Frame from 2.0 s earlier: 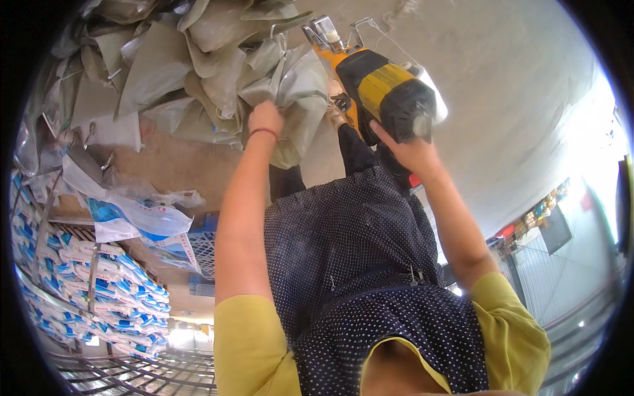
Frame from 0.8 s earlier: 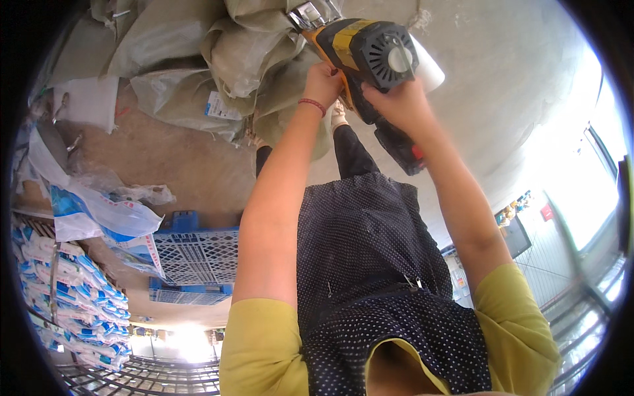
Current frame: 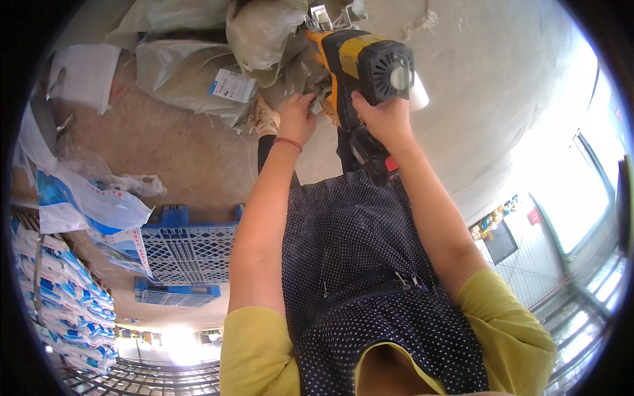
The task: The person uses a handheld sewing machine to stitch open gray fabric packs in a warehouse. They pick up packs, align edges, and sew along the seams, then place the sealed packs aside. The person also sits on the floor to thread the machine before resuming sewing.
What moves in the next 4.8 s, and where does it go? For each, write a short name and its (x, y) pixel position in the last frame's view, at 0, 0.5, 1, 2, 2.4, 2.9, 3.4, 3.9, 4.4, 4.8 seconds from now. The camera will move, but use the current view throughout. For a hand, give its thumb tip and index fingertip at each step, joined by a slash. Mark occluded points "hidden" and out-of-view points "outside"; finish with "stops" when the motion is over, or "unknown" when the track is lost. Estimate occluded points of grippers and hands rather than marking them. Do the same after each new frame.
handheld bag sewing machine with yellow tape: (362, 71) (351, 82) (343, 90) (419, 65) (494, 138) (521, 177) (536, 165) hidden hidden hidden
gray woven sack: (305, 84) (295, 94) (300, 86) (309, 69) stops
left hand: (308, 112)/(314, 96) (287, 111)/(284, 97) (271, 86)/(287, 82) (217, 191)/(221, 188) (215, 263)/(219, 261) (215, 242)/(221, 237) outside unknown
right hand: (354, 96)/(360, 93) (349, 104)/(353, 103) (348, 119)/(351, 118) (420, 66)/(414, 76) (523, 140)/(511, 128) (531, 180)/(531, 174) (524, 145)/(520, 142) unknown

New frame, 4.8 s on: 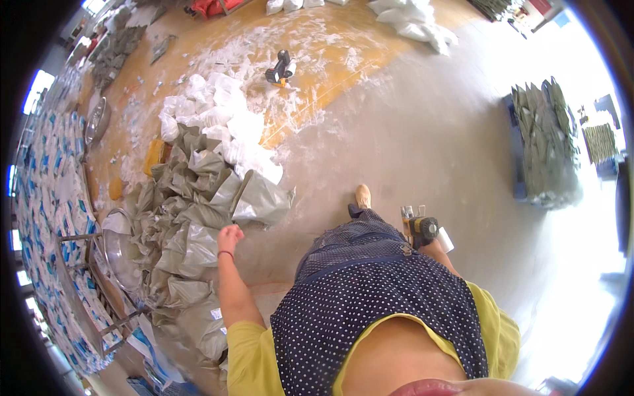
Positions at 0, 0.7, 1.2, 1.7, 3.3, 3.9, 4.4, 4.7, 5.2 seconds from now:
handheld bag sewing machine with yellow tape: (421, 229) (368, 72) (295, 35) (264, 34) hidden hidden hidden hidden hidden
handheld bag sewing machine with white tape: (281, 68) (281, 68) (281, 68) (281, 68) (248, 176) (238, 288) (222, 330) (212, 352) (210, 365)
gray woven sack: (241, 354) (241, 354) (241, 354) (241, 354) (241, 354) (241, 354) (241, 354) (241, 354) (267, 349)
left hand: (231, 232)/(234, 233) (284, 189)/(289, 189) (320, 107)/(324, 104) (333, 65)/(337, 65) (438, 177)/(433, 173) (413, 313)/(415, 309) outside (237, 377)/(234, 376) (234, 362)/(235, 360)
right hand: (417, 247)/(420, 241) (372, 76)/(372, 75) (297, 37)/(301, 37) (273, 38)/(270, 37) (264, 165)/(257, 165) (247, 278)/(240, 274) (230, 331)/(224, 322) (219, 354)/(219, 347) (218, 369)/(217, 363)

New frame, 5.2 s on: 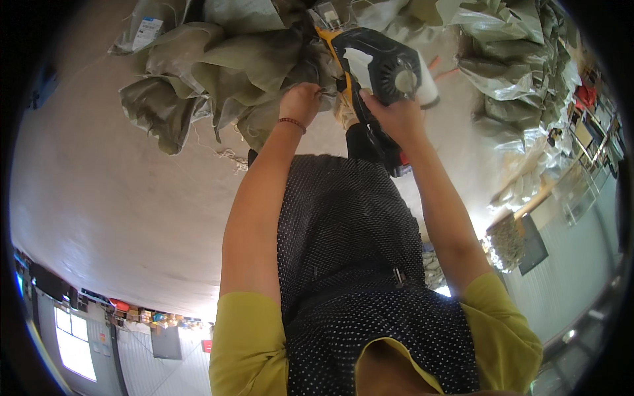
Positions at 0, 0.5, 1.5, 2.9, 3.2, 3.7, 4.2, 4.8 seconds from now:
handheld bag sewing machine with white tape: (374, 71) (362, 74) (311, 96) (353, 103) (364, 106) (366, 131) (377, 141) (376, 184)
gray woven sack: (282, 104) (283, 112) (269, 106) (294, 97) stops
left hand: (317, 93)/(318, 92) (330, 97)/(332, 93) (269, 129)/(278, 118) (238, 132)/(228, 115) (251, 88)/(240, 67) (257, 157)/(255, 146) (297, 224)/(296, 215) (281, 270)/(283, 267)
right hand: (360, 102)/(375, 90) (348, 100)/(358, 98) (300, 120)/(305, 127) (333, 130)/(338, 134) (353, 131)/(358, 133) (362, 168)/(367, 162) (373, 176)/(377, 172) (367, 193)/(371, 193)

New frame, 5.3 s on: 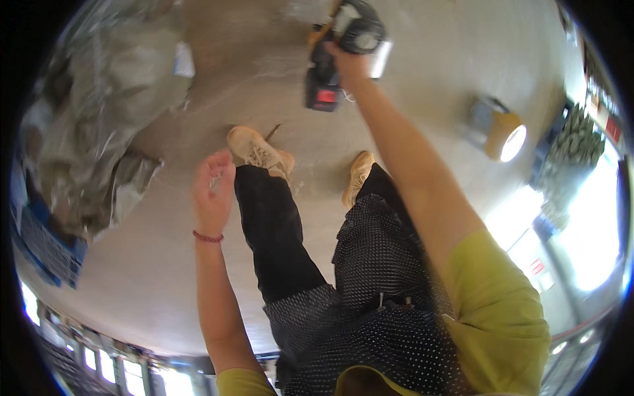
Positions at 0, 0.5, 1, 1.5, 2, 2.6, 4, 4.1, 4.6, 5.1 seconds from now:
handheld bag sewing machine with white tape: (345, 40) (308, 55) stops
white sewing thread: hidden hidden hidden hidden hidden hidden (402, 115) (396, 119) (403, 135) (416, 135)
left hand: (234, 169)/(229, 157) (291, 74)/(275, 33) (266, 73)/(245, 37) (379, 195)/(367, 160) (369, 170)/(377, 138) (367, 166)/(374, 134) (405, 152)/(416, 132) (399, 153)/(405, 139) (398, 139)/(399, 134) (415, 163)/(417, 161)
right hand: (324, 46)/(335, 40) (247, 83)/(259, 60) (353, 44)/(348, 36) (336, 42)/(334, 38) (340, 43)/(338, 37) (332, 37)/(330, 34) (419, 145)/(415, 142) (417, 147)/(413, 145) (424, 142)/(423, 125) (441, 148)/(437, 142)

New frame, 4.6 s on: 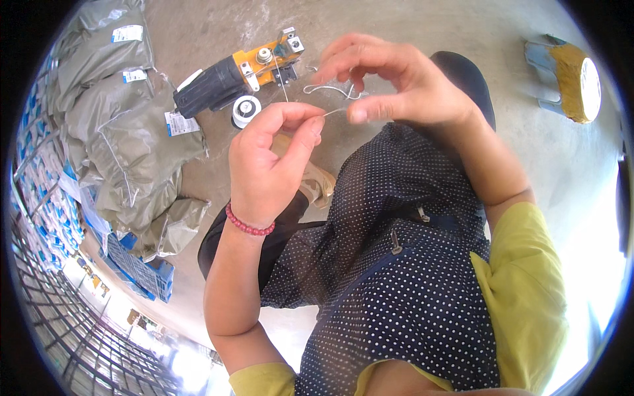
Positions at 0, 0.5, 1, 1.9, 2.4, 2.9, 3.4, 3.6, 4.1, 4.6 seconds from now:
white sewing thread: (325, 114) (290, 106) (270, 114) (274, 41) (280, 40) (282, 41) stops
left hand: (315, 123)/(318, 115) (325, 155)/(327, 149) (323, 288)/(321, 257) (262, 50)/(259, 46) (270, 45)/(269, 42) (271, 45)/(270, 44) (274, 41)/(273, 41) stops
right hand: (352, 106)/(331, 80) (375, 101)/(364, 94) (420, 51)/(418, 50) (413, 124)/(412, 124) (373, 94)/(375, 94) (374, 93)/(375, 94) (373, 95)/(374, 96) (373, 96)/(374, 96) (372, 95)/(373, 96) (369, 93)/(370, 95)

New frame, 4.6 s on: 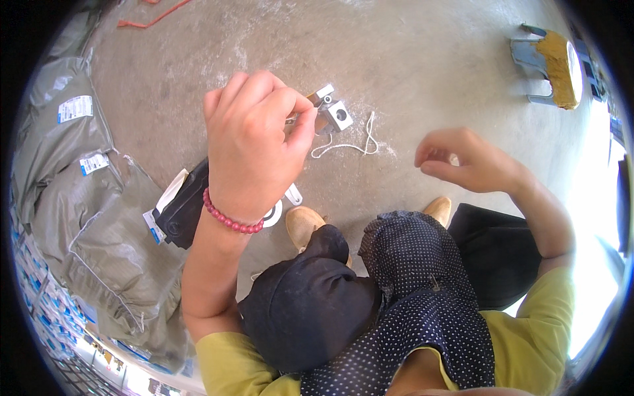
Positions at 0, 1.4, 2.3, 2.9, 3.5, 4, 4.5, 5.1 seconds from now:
white sewing thread: (319, 107) (318, 108) (327, 134) (313, 113) (313, 107) (315, 109) (320, 103) (326, 101)
left hand: (302, 113)/(299, 117) (301, 119)/(305, 114) (307, 145)/(309, 135) (291, 124)/(293, 121) (292, 119)/(294, 125) (296, 117)/(296, 117) (301, 113)/(303, 116) (310, 110)/(303, 114)
right hand: (426, 166)/(423, 164) (422, 167)/(421, 167) (353, 134)/(354, 120) (378, 88)/(390, 99) (382, 100)/(383, 93) (381, 107)/(381, 100) (376, 107)/(376, 102) (340, 94)/(338, 95)

